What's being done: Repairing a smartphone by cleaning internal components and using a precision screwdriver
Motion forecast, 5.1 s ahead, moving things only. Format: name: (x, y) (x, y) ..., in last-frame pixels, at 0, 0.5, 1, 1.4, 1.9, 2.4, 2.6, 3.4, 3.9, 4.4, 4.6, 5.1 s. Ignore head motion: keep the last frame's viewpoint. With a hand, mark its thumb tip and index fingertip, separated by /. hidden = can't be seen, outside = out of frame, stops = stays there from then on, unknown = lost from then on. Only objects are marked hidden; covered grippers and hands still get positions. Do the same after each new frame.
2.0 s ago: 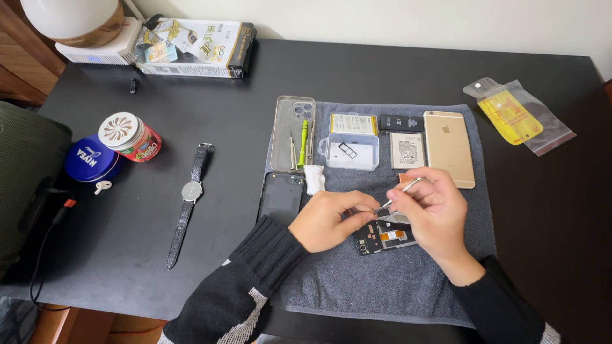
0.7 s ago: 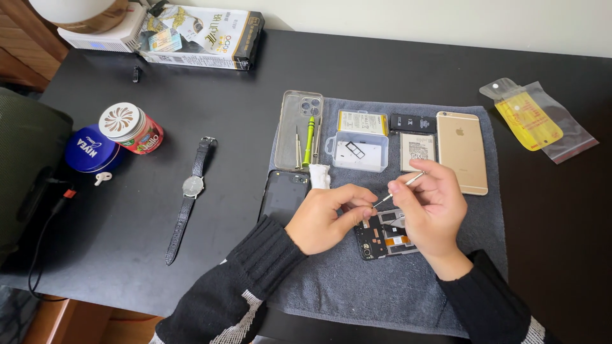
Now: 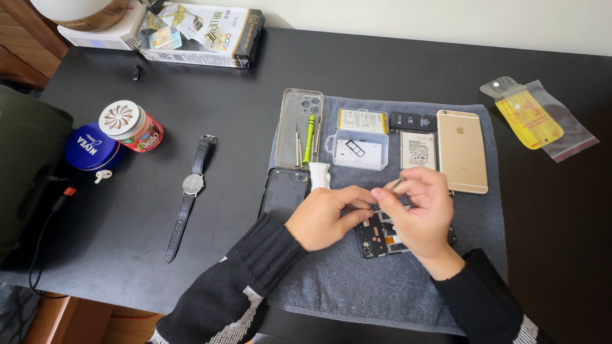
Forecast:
thin silver precision screwdriver: (389, 190) (371, 194) (366, 195) (365, 195) (364, 195) (365, 197) (365, 197) (368, 195) (367, 197) (369, 196) (375, 195) (378, 194)
left hand: (367, 213)/(377, 199) (358, 216)/(362, 207) (355, 216)/(356, 210) (353, 215)/(355, 210) (351, 214)/(354, 209) (360, 229)/(360, 210) (359, 229)/(359, 209) (359, 228)/(358, 210) (359, 228)/(358, 211) (360, 227)/(362, 207) (361, 222)/(363, 205) (359, 212)/(362, 212)
right hand: (377, 192)/(403, 170) (370, 194)/(373, 187) (367, 195)/(371, 193) (367, 195)/(370, 192) (364, 196)/(369, 192) (367, 196)/(370, 194) (367, 197)/(370, 194) (369, 195)/(375, 192) (370, 195)/(375, 191) (372, 192)/(377, 189) (378, 189)/(387, 184) (383, 186)/(395, 179)

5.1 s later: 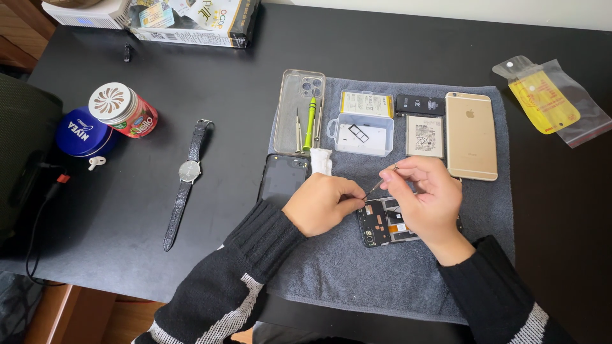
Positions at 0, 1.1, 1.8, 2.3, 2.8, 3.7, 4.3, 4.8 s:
thin silver precision screwdriver: (382, 182) (385, 179) (378, 182) (370, 187) (368, 187) (383, 179) (388, 173) (388, 174)
left hand: (361, 200)/(365, 200) (361, 196)/(366, 197) (360, 198)/(367, 197) (360, 201)/(364, 202) (353, 195)/(360, 196) (363, 203)/(363, 195) (359, 189)/(364, 186) (357, 189)/(363, 185)
right hand: (387, 173)/(400, 166) (395, 169)/(410, 164) (383, 175)/(394, 170) (373, 182)/(380, 178) (370, 184)/(374, 180) (393, 167)/(406, 162) (403, 161)/(420, 156) (403, 161)/(419, 157)

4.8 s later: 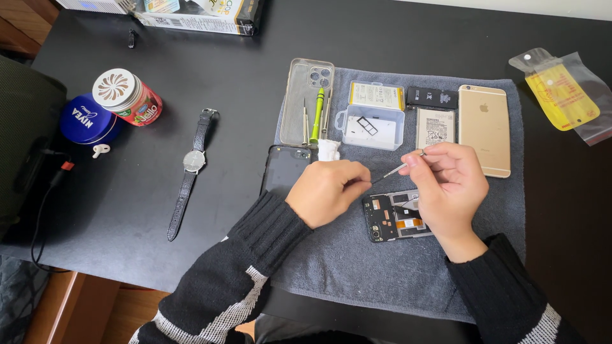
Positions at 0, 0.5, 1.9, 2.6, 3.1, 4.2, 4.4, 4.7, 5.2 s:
thin silver precision screwdriver: (398, 168) (396, 169) (395, 173) (386, 179) (399, 169) stops
right hand: (413, 155)/(430, 151) (412, 157)/(428, 152) (403, 163)/(419, 157) (396, 168)/(404, 164) (414, 157)/(430, 153) stops

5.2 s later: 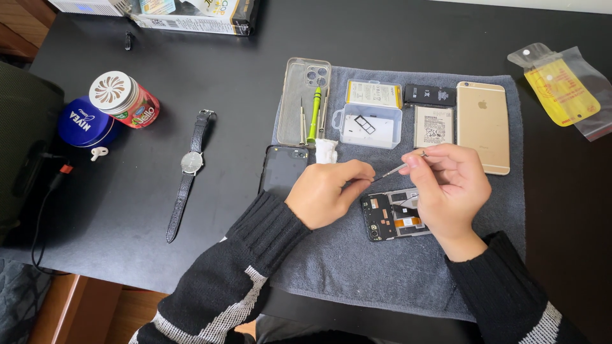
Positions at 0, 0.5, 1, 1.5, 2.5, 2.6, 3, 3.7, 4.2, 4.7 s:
thin silver precision screwdriver: (399, 168) (401, 167) (397, 171) (385, 179) (376, 181) (375, 181) (376, 180) (378, 177) (373, 181) (371, 182)
left hand: (365, 181)/(375, 175) (368, 182)/(378, 176) (368, 186)/(377, 178) (368, 196)/(377, 188) (364, 194)/(362, 195) (364, 195)/(362, 195) (364, 203)/(364, 192) (371, 222)/(380, 175) (372, 221)/(377, 179) (375, 223)/(363, 195)
right hand: (414, 157)/(430, 153) (417, 156)/(433, 152) (406, 161)/(425, 156) (391, 170)/(405, 165) (378, 174)/(384, 172) (377, 176)/(383, 174) (375, 176)/(381, 173) (379, 174)/(386, 170) (373, 177)/(378, 173) (370, 177)/(373, 172)

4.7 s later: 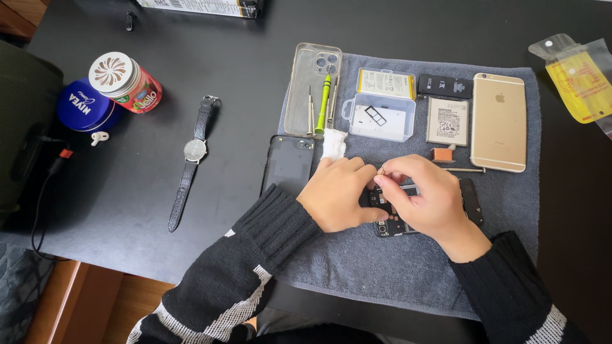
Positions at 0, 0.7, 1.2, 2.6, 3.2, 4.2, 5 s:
left hand: (382, 218)/(370, 189) (380, 217)/(369, 192) (381, 218)/(368, 191) (351, 174)/(355, 172) (352, 180)/(355, 177) stops

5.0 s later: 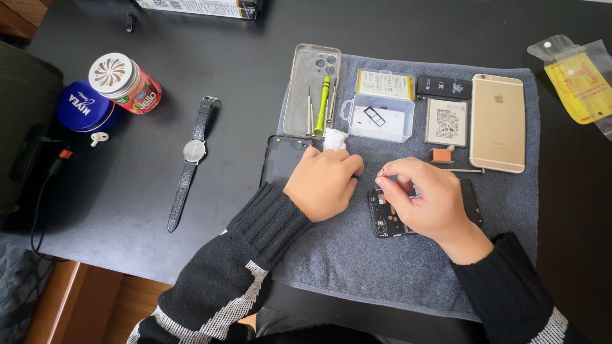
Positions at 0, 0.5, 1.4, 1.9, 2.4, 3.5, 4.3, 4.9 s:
thin silver precision screwdriver: (382, 178) (381, 177) (415, 96) (415, 97) (414, 98) (398, 216) (395, 217) (393, 218)
left hand: (351, 180)/(355, 178) (351, 181)/(354, 178) (351, 177)/(352, 176) (351, 178)/(353, 176) (352, 179)/(352, 176) (380, 219)/(373, 183) stops
right hand: (381, 175)/(381, 171) (381, 174)/(381, 170) (425, 83)/(437, 78) (422, 89)/(434, 82) (423, 88)/(435, 82) (401, 218)/(412, 211) (398, 216)/(406, 211) (394, 219)/(403, 211)

